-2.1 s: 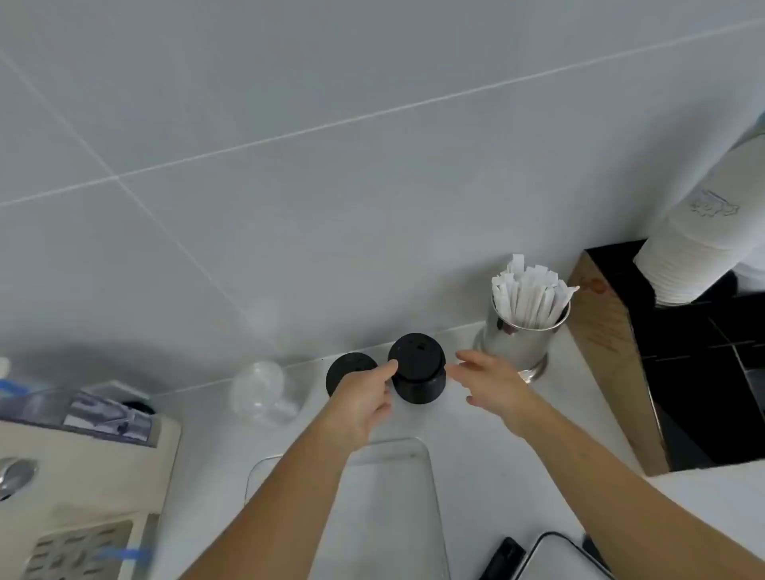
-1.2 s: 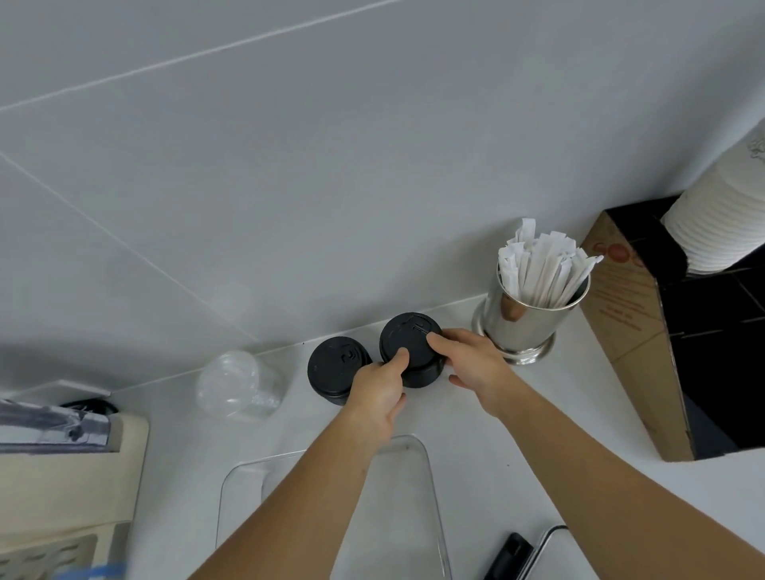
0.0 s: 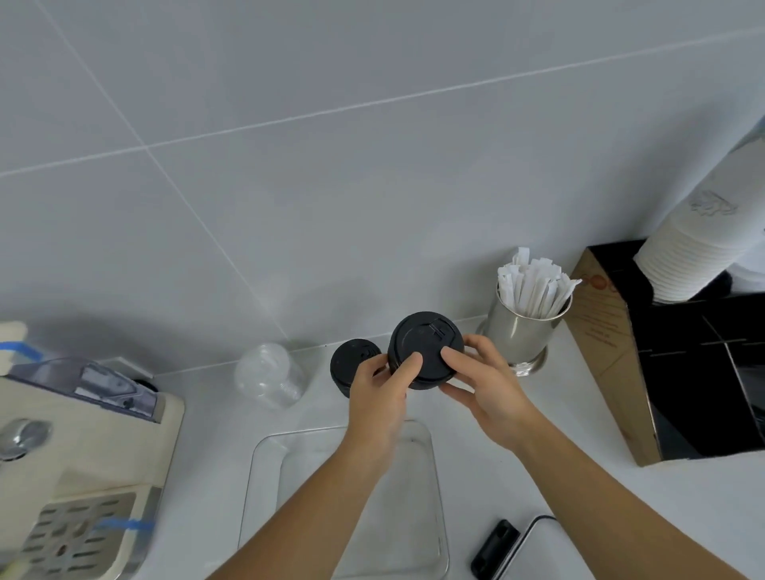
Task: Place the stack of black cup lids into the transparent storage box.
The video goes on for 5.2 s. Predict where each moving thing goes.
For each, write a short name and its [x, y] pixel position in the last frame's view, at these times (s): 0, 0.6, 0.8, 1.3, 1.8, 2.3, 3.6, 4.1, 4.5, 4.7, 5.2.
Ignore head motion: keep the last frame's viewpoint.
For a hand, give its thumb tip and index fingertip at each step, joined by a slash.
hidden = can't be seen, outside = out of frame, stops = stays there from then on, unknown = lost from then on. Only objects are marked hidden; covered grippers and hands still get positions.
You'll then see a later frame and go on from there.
stack of black cup lids: [426, 349] [412, 397] [411, 407] [374, 487] [377, 521] [362, 508] [343, 487] [379, 473] [387, 469] [399, 467] [400, 467]
left hand: [424, 355]/[406, 354] [396, 424]/[389, 394] [397, 434]/[391, 401] [333, 529]/[331, 485] outside/[319, 534] [317, 536]/[307, 502] [323, 499]/[328, 488] [356, 495]/[367, 475] [362, 484]/[373, 473] [375, 480]/[385, 470] [376, 484]/[386, 474]
right hand: [440, 354]/[443, 342] [427, 418]/[435, 362] [424, 431]/[439, 376] [366, 529]/[399, 448] [352, 571]/[401, 463] [326, 579]/[383, 463] [347, 546]/[360, 476] [377, 515]/[392, 459] [445, 482]/[444, 444] [443, 495]/[431, 496] [437, 497]/[415, 481]

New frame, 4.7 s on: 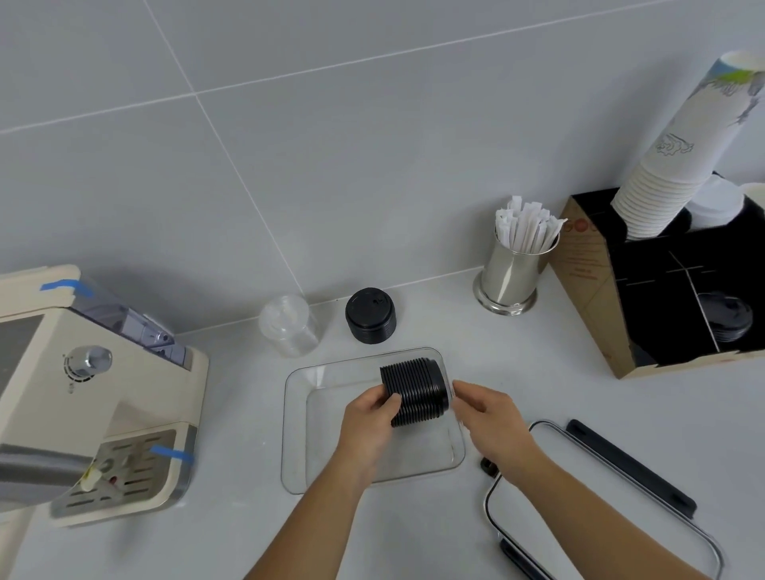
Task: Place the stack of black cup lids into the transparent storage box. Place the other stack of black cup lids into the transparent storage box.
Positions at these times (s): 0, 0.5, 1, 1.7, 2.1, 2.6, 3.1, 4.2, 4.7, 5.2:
stack of black cup lids: [371, 315] [371, 315] [371, 315] [371, 315] [371, 315] [370, 312] [368, 303] [371, 347] [394, 387] [404, 428]
left hand: [397, 396]/[406, 385] [399, 397]/[407, 388] [383, 397]/[389, 396] [334, 326]/[338, 325] [351, 316]/[343, 319] [357, 313]/[359, 316] [355, 297]/[350, 300] [373, 377]/[340, 337] [392, 438]/[356, 366] [371, 416]/[376, 410]
right hand: [457, 401]/[446, 404] [452, 402]/[434, 389] [462, 380]/[458, 373] [439, 312]/[437, 312] [400, 304]/[400, 305] [385, 307]/[383, 308] [384, 296]/[385, 298] [398, 350]/[403, 317] [414, 412]/[398, 338] [419, 457]/[401, 401]

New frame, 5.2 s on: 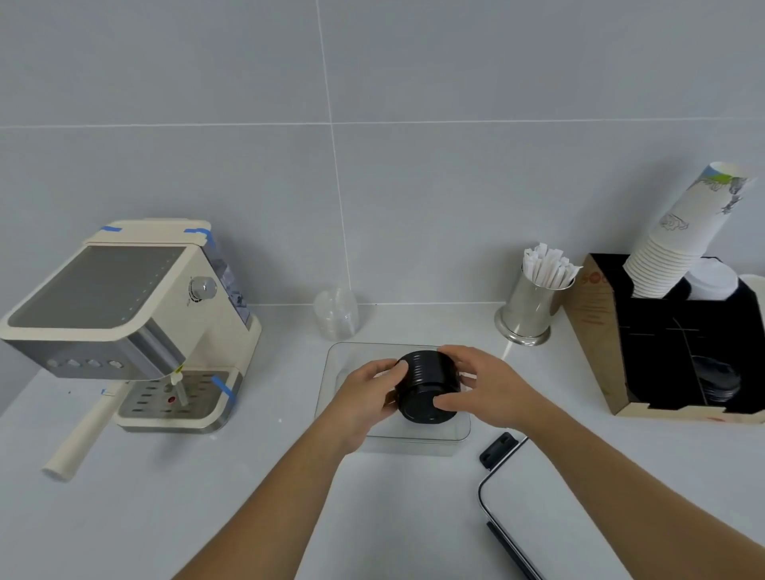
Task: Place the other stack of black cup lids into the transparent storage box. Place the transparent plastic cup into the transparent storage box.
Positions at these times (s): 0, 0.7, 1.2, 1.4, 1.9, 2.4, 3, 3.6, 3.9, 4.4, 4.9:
stack of black cup lids: [427, 386] [427, 410] [435, 417] [436, 419] [435, 419] [435, 413] [431, 421] stops
left hand: [405, 368]/[406, 369] [406, 392]/[415, 400] [422, 402]/[424, 409] [429, 400]/[427, 407] [430, 399]/[426, 408] [422, 386]/[405, 402] [337, 383]/[349, 385] [266, 365]/[281, 368] [270, 352]/[281, 356] [298, 322]/[304, 325] [322, 308]/[329, 317]
right hand: [437, 404]/[431, 356] [434, 427]/[439, 379] [444, 420]/[451, 384] [462, 410]/[462, 382] [466, 419]/[461, 387] [471, 411]/[469, 400] [470, 389]/[463, 385] [394, 332]/[387, 333] [384, 312]/[378, 314] [365, 298]/[365, 299] [343, 303]/[342, 304]

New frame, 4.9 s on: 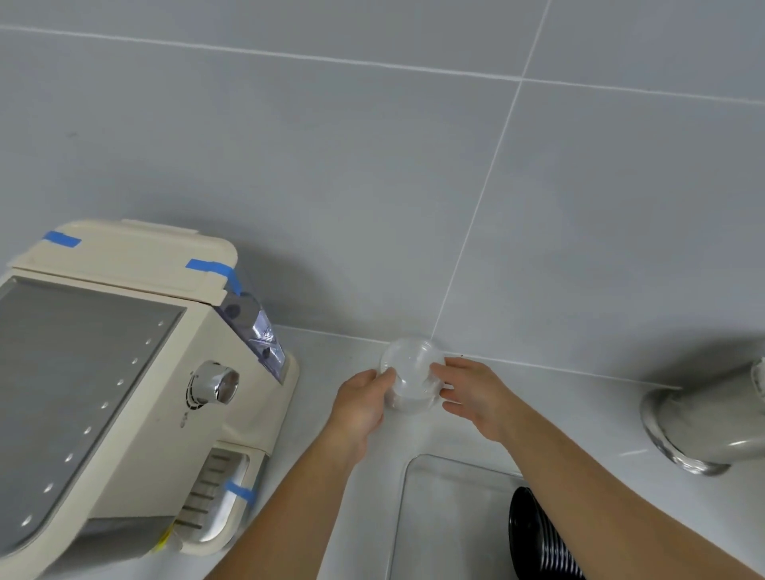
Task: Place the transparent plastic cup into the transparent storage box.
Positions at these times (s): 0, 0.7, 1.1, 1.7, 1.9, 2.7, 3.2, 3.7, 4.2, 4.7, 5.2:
transparent plastic cup: [411, 373] [414, 364] [429, 383] [476, 521] [483, 568] [454, 563] [451, 555] [449, 562] [445, 563] [443, 538] [442, 538]
left hand: [393, 371]/[400, 382] [394, 367]/[388, 366] [406, 389]/[399, 384] [458, 554]/[414, 482] outside/[435, 546] outside/[430, 556] [436, 543]/[428, 538] [433, 569]/[423, 573] outside/[375, 561] outside outside
right hand: [428, 372]/[424, 370] [433, 367]/[433, 361] [455, 383]/[453, 371] [507, 513]/[497, 481] [510, 547]/[498, 517] [469, 533]/[456, 511] [462, 523]/[450, 503] [461, 522]/[443, 513] outside/[482, 503] [433, 560]/[482, 477] [431, 557]/[483, 475]

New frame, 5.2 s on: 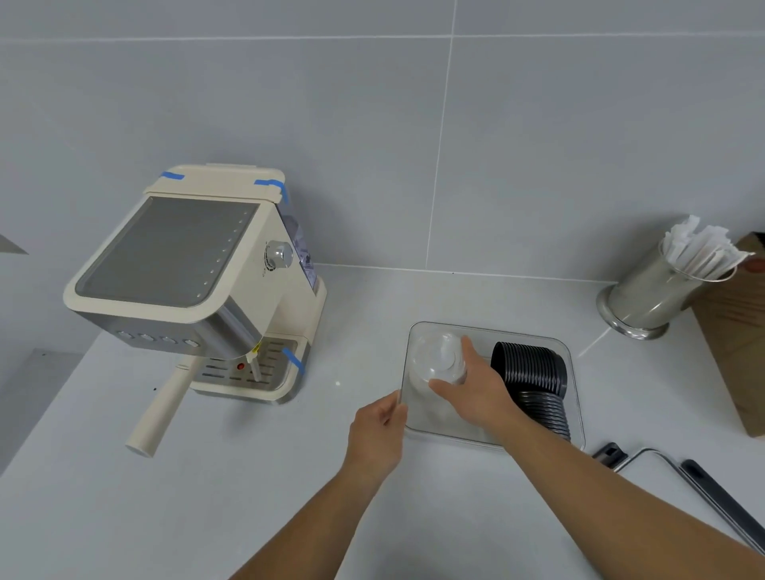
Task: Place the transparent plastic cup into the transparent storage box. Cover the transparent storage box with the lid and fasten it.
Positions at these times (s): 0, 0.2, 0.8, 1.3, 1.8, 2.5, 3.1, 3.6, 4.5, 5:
left hand: [405, 399]/[421, 406] [404, 400]/[420, 403] [416, 393]/[402, 365] [431, 384]/[446, 369] [433, 382]/[447, 369] [453, 377]/[456, 358] [505, 377]/[509, 386] [508, 385]/[512, 395] [523, 402]/[534, 418] [606, 465]/[621, 493]
right hand: [430, 377]/[466, 332] [430, 376]/[468, 332] [540, 395]/[547, 354] [540, 430]/[537, 386] [534, 431]/[536, 379] [546, 434]/[550, 390] [547, 392]/[547, 361] [548, 398]/[547, 371] [669, 439]/[651, 431] outside

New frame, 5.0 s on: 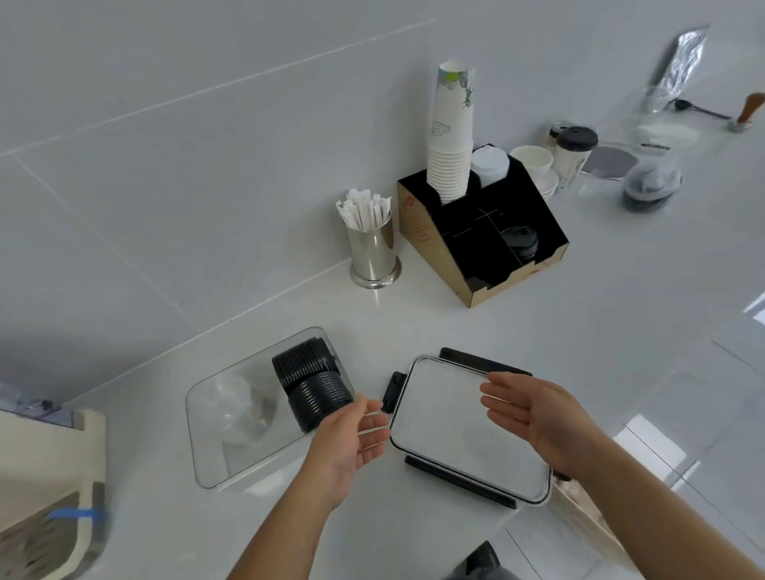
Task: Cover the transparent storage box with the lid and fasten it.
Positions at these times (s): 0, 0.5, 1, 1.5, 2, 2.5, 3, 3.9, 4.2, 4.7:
clear box lid with black latches: [470, 428] [470, 428] [470, 428] [483, 427] [480, 422] [493, 386] [473, 356] [328, 349] [277, 352] [235, 342]
left hand: [365, 399]/[385, 411] [387, 418]/[394, 425] [399, 413]/[400, 418] [400, 408]/[396, 425] [397, 409]/[403, 420] [409, 390]/[409, 390] [382, 372]/[392, 378] [228, 391]/[238, 410] [181, 406]/[191, 396] [151, 410]/[134, 387]
right hand: [507, 382]/[492, 383] [612, 426]/[594, 429] [599, 446]/[587, 449] [582, 453]/[580, 453] [578, 443]/[572, 445] [587, 389]/[579, 382] [567, 343]/[554, 333] [427, 299]/[412, 300] [378, 299]/[363, 304] [342, 286]/[338, 298]

